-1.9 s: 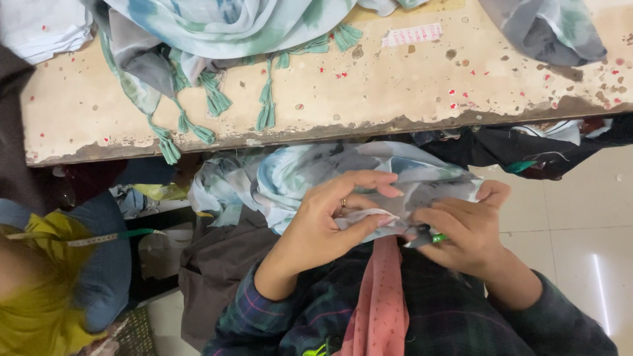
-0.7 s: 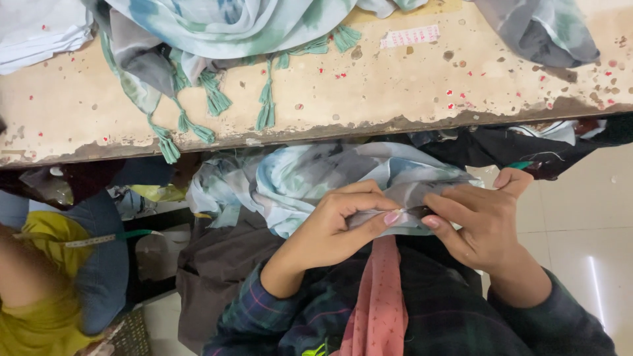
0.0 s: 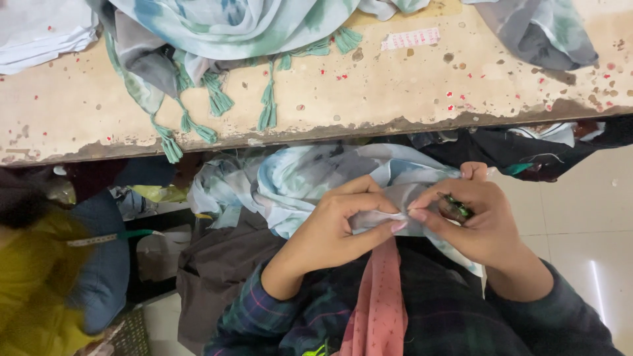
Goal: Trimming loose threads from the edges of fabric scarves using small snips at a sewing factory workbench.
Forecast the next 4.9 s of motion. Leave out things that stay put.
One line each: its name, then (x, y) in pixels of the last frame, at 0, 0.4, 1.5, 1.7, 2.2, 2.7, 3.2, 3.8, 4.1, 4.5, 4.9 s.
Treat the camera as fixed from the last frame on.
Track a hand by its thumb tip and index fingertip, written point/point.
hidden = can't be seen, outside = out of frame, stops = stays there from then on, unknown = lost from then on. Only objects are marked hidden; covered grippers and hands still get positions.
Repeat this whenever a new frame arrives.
blue, green and grey tie-dye scarf: (341, 180) (340, 180) (354, 187) (355, 191) (328, 199) (355, 203) (331, 200) (332, 184) (338, 185) (328, 178) (327, 176)
small green thread snips: (455, 207) (466, 190) (463, 186) (464, 207) (564, 193) (492, 196) (393, 200) (422, 199) (476, 148) (425, 196) (407, 187)
left hand: (399, 224)/(401, 219) (401, 228)/(418, 203) (354, 207)/(359, 198) (333, 215)/(336, 212) unknown
right hand: (412, 212)/(417, 209) (429, 187)/(433, 173) (468, 193)/(457, 176) (427, 235)/(438, 193) (535, 209)/(551, 186) (616, 174)/(589, 166) (369, 212)/(364, 212) (393, 207)/(391, 210) (448, 130)/(449, 117) (408, 187)/(390, 191) (412, 188)/(390, 192)

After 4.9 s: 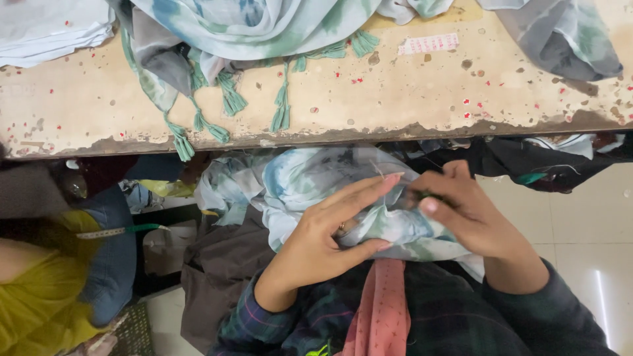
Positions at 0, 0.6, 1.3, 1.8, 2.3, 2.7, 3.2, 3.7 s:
blue, green and grey tie-dye scarf: (341, 186) (337, 184) (355, 197) (356, 189) (350, 191) stops
small green thread snips: (420, 198) (418, 210) (484, 210) (443, 218) (453, 200) (431, 204) (419, 206) (424, 212)
left hand: (390, 243)/(395, 182) (376, 227)/(385, 176) (360, 221)/(350, 210) (391, 234)/(354, 224) (403, 250)/(417, 224) (392, 245)/(403, 187) (395, 247)/(406, 190) (352, 207)/(376, 183)
right hand: (426, 200)/(402, 201) (403, 230)/(386, 219) (456, 216)/(456, 224) (403, 221)/(407, 200) (422, 190)/(420, 197) (427, 210)/(416, 212) (410, 214)/(395, 210) (410, 232)/(392, 217)

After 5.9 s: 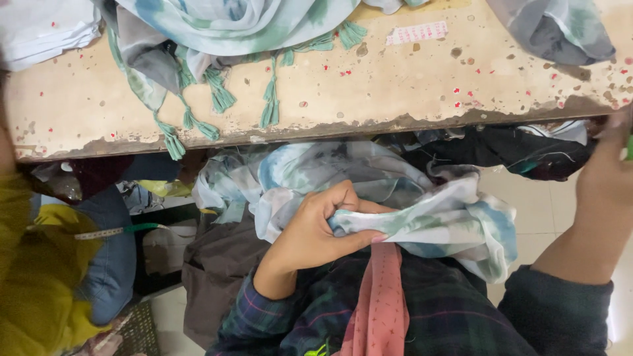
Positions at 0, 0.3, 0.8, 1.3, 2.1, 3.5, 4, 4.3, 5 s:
blue, green and grey tie-dye scarf: (356, 193) (355, 186) (348, 183) (349, 183) (345, 184) (347, 184) (345, 185) (347, 185) (355, 204)
small green thread snips: hidden (446, 218) (475, 214) (434, 209) (415, 220) (434, 219) (453, 199) (463, 188) (500, 192)
left hand: (380, 232)/(340, 218) (387, 227)/(350, 220) (393, 233)/(407, 202) (395, 226)/(403, 218) (397, 230)/(397, 227) (387, 229)/(390, 226) (389, 217)/(392, 214) (380, 226)/(382, 220) (255, 237)/(260, 238)

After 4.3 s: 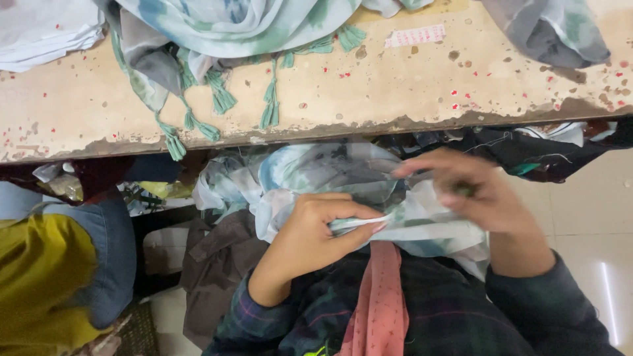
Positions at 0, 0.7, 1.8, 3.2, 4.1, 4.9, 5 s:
blue, green and grey tie-dye scarf: (346, 186) (354, 205) (345, 201) (335, 182) (340, 182) (334, 182) (335, 182)
small green thread snips: (461, 189) (498, 194) hidden (415, 208) (439, 176) (442, 183) (448, 177)
left hand: (378, 226)/(381, 221) (255, 237)/(259, 238) (291, 201)/(294, 195) (372, 222)/(339, 212) (366, 214)/(339, 221) (377, 221)/(365, 205) (381, 221)/(386, 206)
right hand: (438, 201)/(419, 181) (471, 193)/(475, 199) (577, 141)/(581, 128) (387, 234)/(385, 198) (420, 177)/(411, 161) (413, 183)/(418, 185) (420, 172)/(425, 174)

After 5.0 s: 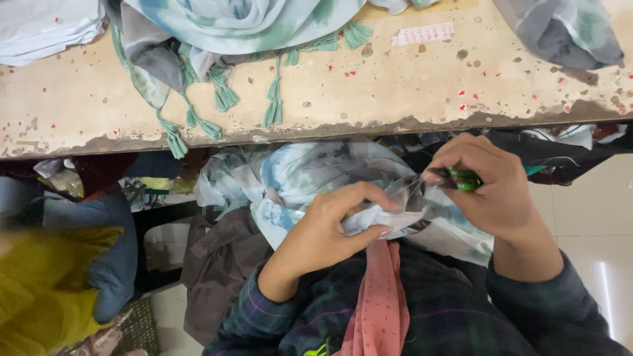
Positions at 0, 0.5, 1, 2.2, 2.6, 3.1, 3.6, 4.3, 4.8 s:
small green thread snips: (456, 179) (423, 196) (406, 205) (457, 185) (438, 206) (536, 152) (491, 173) (417, 209) (418, 193)
left hand: (388, 224)/(393, 209) (397, 248)/(400, 162) (396, 250)/(400, 164) (386, 218)/(353, 223) (391, 228)/(364, 226) (379, 231)/(340, 221) (383, 246)/(429, 193) (369, 247)/(408, 171) (338, 209)/(332, 148)
right hand: (428, 173)/(433, 176) (417, 202)/(399, 201) (397, 208)/(374, 207) (427, 186)/(428, 171) (424, 199)/(405, 201) (499, 133)/(510, 136) (454, 162)/(454, 157) (406, 213)/(399, 211) (402, 201)/(398, 196)

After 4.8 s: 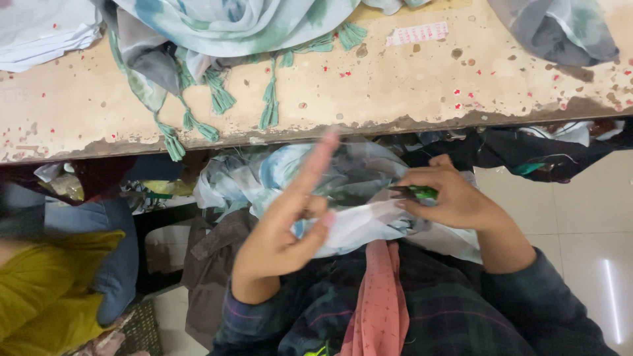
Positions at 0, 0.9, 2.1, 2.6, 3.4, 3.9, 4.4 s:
blue, green and grey tie-dye scarf: (346, 193) (331, 189) (333, 185) (333, 185) (340, 185) stops
small green thread snips: (416, 193) (446, 201) (440, 203) (457, 216) (448, 206) (434, 209) (427, 212)
left hand: (334, 211)/(327, 150) (408, 231)/(410, 203) (404, 205)/(411, 196) (406, 212)/(408, 198) (411, 215)/(409, 207) (411, 218)/(409, 209) (412, 223)/(407, 215)
right hand: (400, 201)/(396, 196) (423, 204)/(417, 200) (430, 210)/(417, 195) (428, 194)/(423, 200) (440, 208)/(441, 192) (435, 204)/(444, 197) (427, 210)/(438, 201)

